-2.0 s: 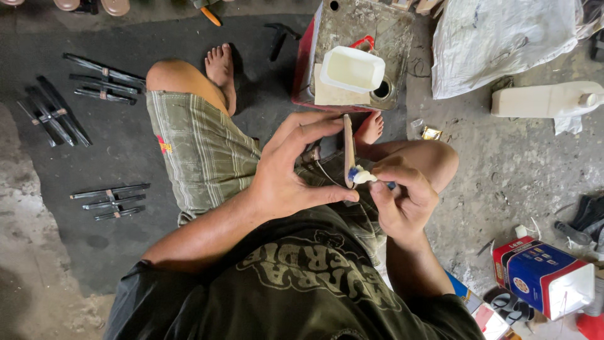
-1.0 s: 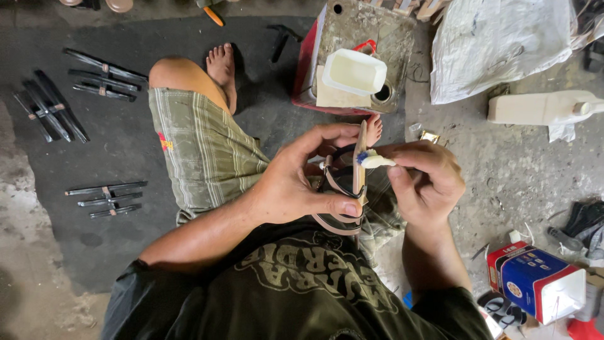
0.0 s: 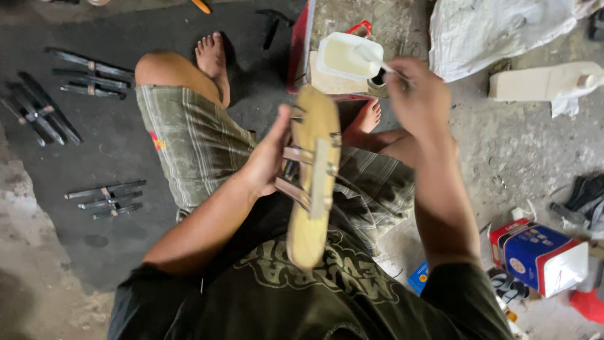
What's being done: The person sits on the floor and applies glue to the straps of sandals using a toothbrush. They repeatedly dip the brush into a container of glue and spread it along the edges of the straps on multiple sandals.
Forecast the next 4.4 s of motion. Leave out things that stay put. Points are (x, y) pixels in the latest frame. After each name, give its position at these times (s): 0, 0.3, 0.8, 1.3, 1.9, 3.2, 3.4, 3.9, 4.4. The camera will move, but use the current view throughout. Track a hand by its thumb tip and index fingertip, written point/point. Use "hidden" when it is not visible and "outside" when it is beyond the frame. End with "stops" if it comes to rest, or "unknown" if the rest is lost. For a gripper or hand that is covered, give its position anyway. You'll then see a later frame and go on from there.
blue and white toothbrush: (385, 66) (363, 64) (367, 136) (370, 140) (367, 149) (369, 116) (339, 173) (357, 62) (366, 140)
tan strappy sandal: (311, 175) (301, 178) (324, 164) (330, 169) (330, 170) (320, 184) (301, 178) (300, 149) (325, 159)
left hand: (282, 111)/(319, 123) (279, 119)/(312, 130) (310, 135)/(312, 96) (320, 137)/(322, 92) (322, 135)/(323, 87) (300, 133)/(325, 111) (268, 123)/(295, 104) (277, 126)/(282, 94) (326, 166)/(313, 89)
right hand: (390, 76)/(394, 65) (372, 67)/(368, 64) (370, 139)/(372, 128) (373, 140)/(378, 135) (377, 151)/(379, 145) (374, 131)/(374, 125) (352, 168)/(351, 162) (363, 66)/(364, 62) (373, 142)/(372, 134)

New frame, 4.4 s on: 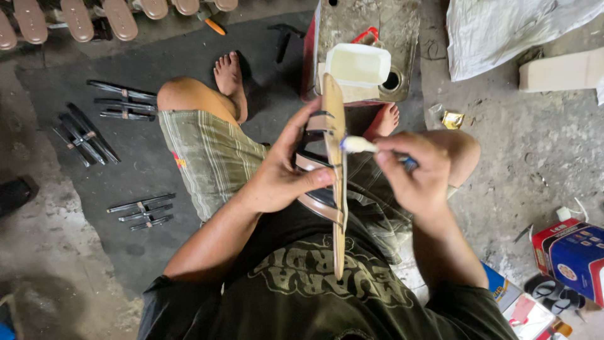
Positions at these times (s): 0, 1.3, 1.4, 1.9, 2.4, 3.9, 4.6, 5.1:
blue and white toothbrush: (376, 148) (380, 179) (382, 176) (370, 192) (377, 199) (404, 177) (361, 119) (377, 66)
tan strappy sandal: (332, 170) (338, 171) (337, 171) (326, 162) (308, 145) (312, 105) (298, 63) (293, 103)
left hand: (333, 177)/(317, 102) (337, 174)/(313, 102) (333, 175)/(314, 101) (326, 175)/(293, 98) (325, 204)/(266, 116) (302, 116)/(266, 46) (278, 96)/(313, 88) (270, 121)/(297, 109)
right hand: (383, 150)/(382, 141) (388, 176)/(390, 170) (390, 175)/(392, 170) (380, 188)/(382, 182) (385, 195)/(389, 190) (370, 195)/(357, 168) (358, 134)/(354, 119) (386, 71)/(381, 64)

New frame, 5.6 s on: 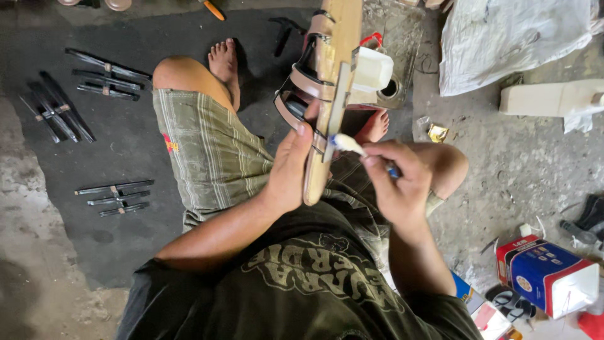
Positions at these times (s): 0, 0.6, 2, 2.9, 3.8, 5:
blue and white toothbrush: (362, 152) (356, 168) (349, 186) (413, 153) (386, 76) (363, 173)
tan strappy sandal: (328, 94) (329, 96) (328, 97) (351, 124) (314, 102) (338, 115)
left hand: (303, 126)/(320, 100) (310, 133)/(326, 101) (308, 117)/(328, 80) (344, 160)/(337, 120) (313, 137)/(302, 120) (333, 148)/(331, 126)
right hand: (368, 156)/(369, 148) (367, 168)/(367, 161) (356, 180)/(359, 177) (378, 135)/(397, 136) (391, 93)/(396, 82) (365, 176)/(369, 169)

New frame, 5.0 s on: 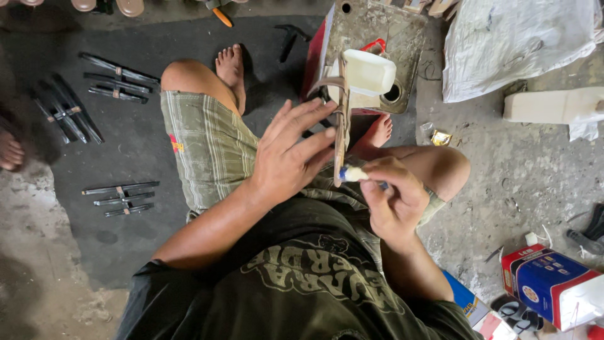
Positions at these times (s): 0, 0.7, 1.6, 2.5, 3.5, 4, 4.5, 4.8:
blue and white toothbrush: (364, 176) (387, 142) (395, 150) (396, 177) (388, 199) (393, 189) (391, 213) (388, 211)
tan strappy sandal: (340, 118) (359, 151) (361, 165) (357, 163) (350, 152) (354, 152) (349, 148) (349, 149)
left hand: (335, 151)/(333, 129) (353, 184)/(351, 124) (355, 188)/(356, 108) (351, 169)/(343, 94) (339, 149)/(326, 77) (342, 150)/(331, 81) (336, 140)/(322, 76) (335, 139)/(323, 80)
right hand: (367, 178)/(370, 171) (393, 151)/(396, 140) (400, 154)/(404, 147) (399, 172)/(399, 172) (395, 193)/(403, 190) (400, 195)/(406, 185) (401, 205)/(405, 196) (398, 204)/(403, 194)

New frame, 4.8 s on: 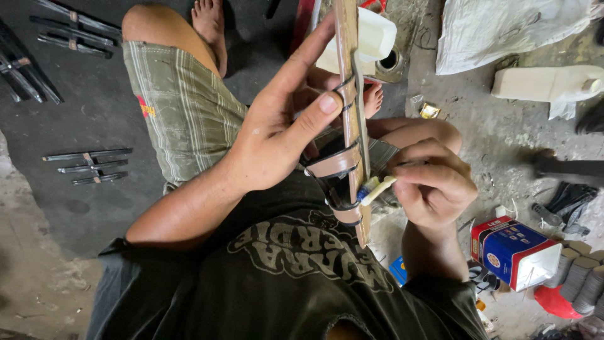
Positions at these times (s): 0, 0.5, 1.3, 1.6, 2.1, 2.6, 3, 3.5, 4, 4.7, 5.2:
blue and white toothbrush: (383, 186) (382, 195) (427, 21) (415, 23) (426, 44) (469, 68) (464, 76) (461, 74) (442, 63) (423, 43) (456, 29)
tan strappy sandal: (348, 118) (347, 123) (354, 121) (351, 108) outside outside outside outside outside stops
large square metal tin with red handle: (374, 21) (374, 21) (374, 21) (374, 21) (374, 21) (383, 44) (384, 49) (392, 44) (372, 43) (369, 30) (383, 33)
left hand: (334, 106)/(323, 33) (330, 100)/(319, 32) (296, 164)/(284, 135) (275, 59)/(284, 6) (250, 6)/outside outside outside outside outside (300, 21)/(322, 33) outside
right hand: (394, 178)/(400, 168) (393, 183)/(395, 176) (399, 79)/(374, 56) (383, 68)/(375, 34) (397, 52)/(400, 49) (428, 77)/(438, 91) (423, 85)/(431, 99) (421, 83)/(431, 96) (406, 75)/(419, 85) (400, 49)/(406, 64) (421, 40)/(442, 46)

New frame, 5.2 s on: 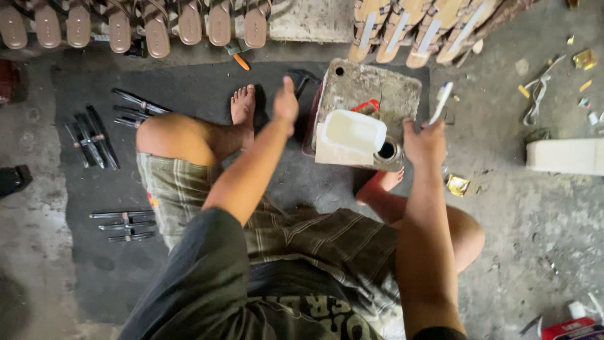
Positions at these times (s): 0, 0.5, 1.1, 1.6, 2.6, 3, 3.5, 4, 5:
blue and white toothbrush: (438, 109) (458, 115) (398, 136) (392, 226) (377, 141) (381, 188) (344, 219) (343, 222) (350, 236)
tan strappy sandal: (256, 21) (260, 12) (265, 114) (360, 187) (269, 222) (281, 209) (304, 209) (303, 210) (305, 237)
left hand: (286, 70)/(290, 81) (263, 23)/(259, 22) (289, 159)/(288, 160) (316, 201)/(324, 190) (303, 234)/(271, 167) (310, 232)/(282, 177) (317, 250)/(305, 220) (318, 254)/(304, 223) (321, 276)/(312, 202)
right hand: (408, 118)/(430, 122) (427, 124)/(439, 129) (367, 151)/(372, 148) (343, 246)/(368, 237) (385, 146)/(382, 136) (391, 202)/(390, 193) (350, 228)/(351, 219) (348, 231)/(350, 223) (356, 242)/(358, 234)

